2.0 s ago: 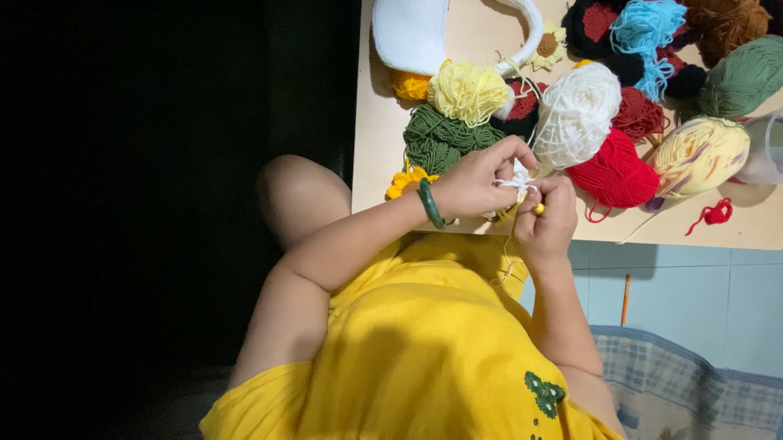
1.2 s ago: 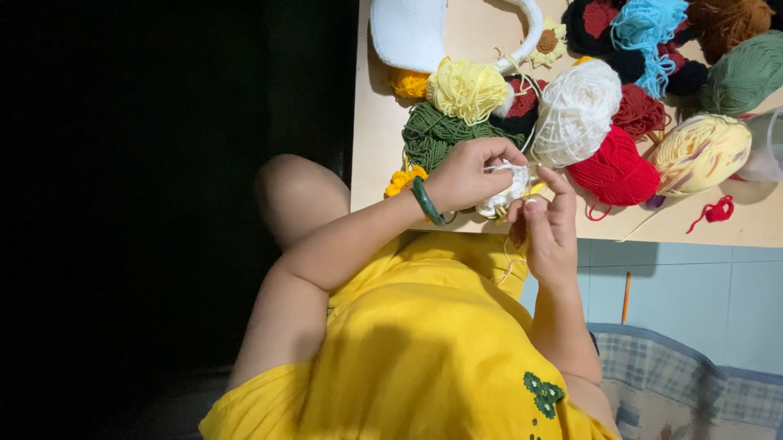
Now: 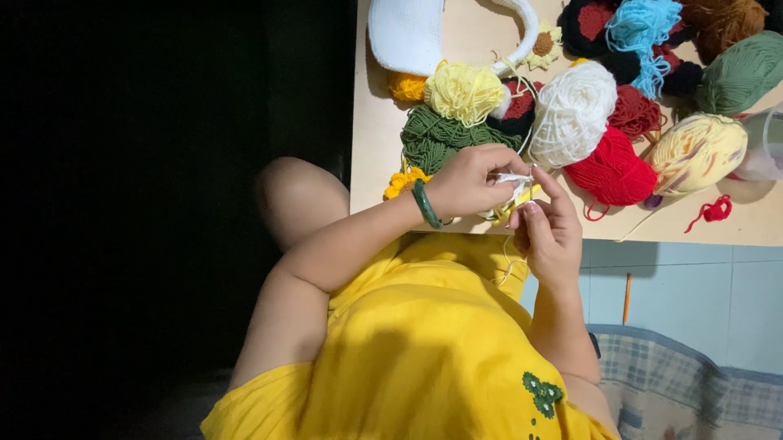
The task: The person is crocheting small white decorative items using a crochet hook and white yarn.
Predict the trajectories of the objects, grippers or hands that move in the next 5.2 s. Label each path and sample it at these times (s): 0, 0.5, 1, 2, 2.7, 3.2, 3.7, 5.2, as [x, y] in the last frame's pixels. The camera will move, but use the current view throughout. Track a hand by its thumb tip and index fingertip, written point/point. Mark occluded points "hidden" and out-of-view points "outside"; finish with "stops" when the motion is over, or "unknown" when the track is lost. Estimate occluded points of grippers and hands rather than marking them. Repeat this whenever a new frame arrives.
yellow-handled crochet hook: [531, 208] [563, 222] [556, 227] [542, 220] [542, 220] [538, 218] [547, 226] [537, 214]
left hand: [514, 183]/[525, 174] [508, 185]/[525, 177] [518, 178]/[530, 165] [525, 190]/[541, 159] [522, 185]/[537, 150] [511, 189]/[530, 166] [521, 191]/[542, 156] [512, 183]/[537, 168]
right hand: [533, 207]/[539, 169] [571, 210]/[571, 173] [562, 218]/[560, 181] [547, 208]/[543, 175] [543, 210]/[542, 179] [538, 222]/[528, 197] [548, 211]/[541, 179] [534, 217]/[526, 192]

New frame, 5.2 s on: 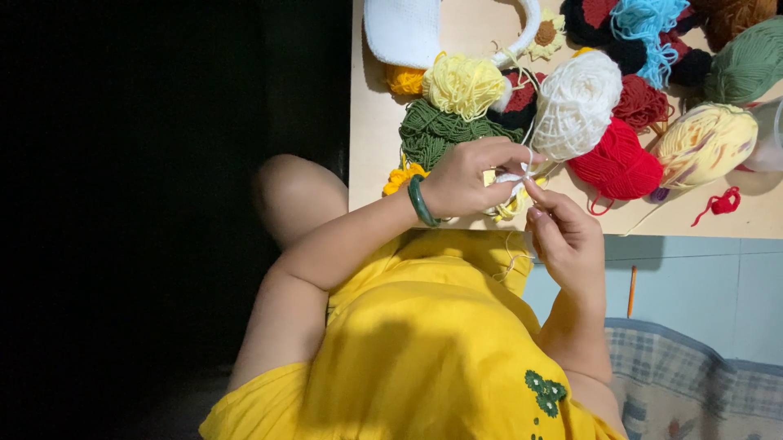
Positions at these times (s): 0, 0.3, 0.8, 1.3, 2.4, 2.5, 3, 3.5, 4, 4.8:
yellow-handled crochet hook: [538, 209] [535, 206] [535, 200] [537, 211] [536, 209] [535, 210] [533, 223] [533, 220] [543, 233] [542, 222]
small white crochet piece: [511, 180] [514, 180] [518, 177] [514, 178] [515, 175] [515, 176] [512, 181] [513, 179] [515, 186] [514, 197]
left hand: [512, 179]/[538, 162] [522, 175]/[543, 160] [525, 183]/[536, 138] [509, 186]/[527, 156] [518, 187]/[539, 150] [517, 188]/[537, 152] [508, 187]/[540, 166] [510, 187]/[541, 162] [512, 193]/[542, 170] [516, 197]/[534, 171]
right hand: [536, 213]/[527, 187] [539, 206]/[539, 179] [536, 198]/[542, 184] [536, 215]/[528, 188] [538, 212]/[542, 190] [538, 213]/[541, 192] [537, 228]/[532, 209] [535, 225]/[532, 205] [549, 232]/[539, 209] [544, 223]/[538, 199]

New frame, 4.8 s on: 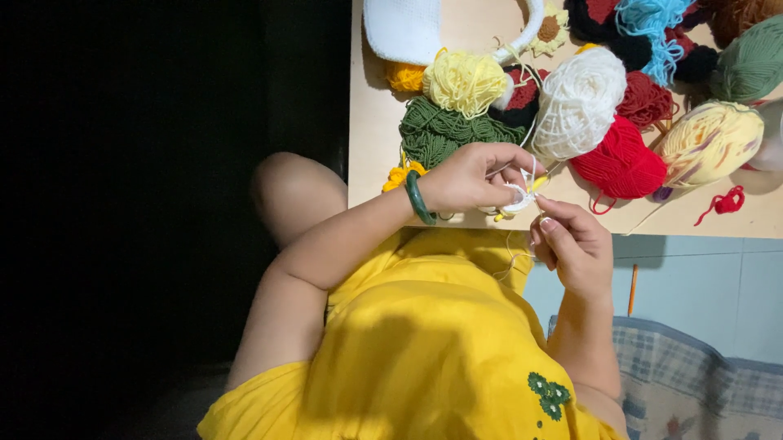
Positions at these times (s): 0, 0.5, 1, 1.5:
small white crochet piece: [516, 197] [509, 179] [508, 162] [508, 161]

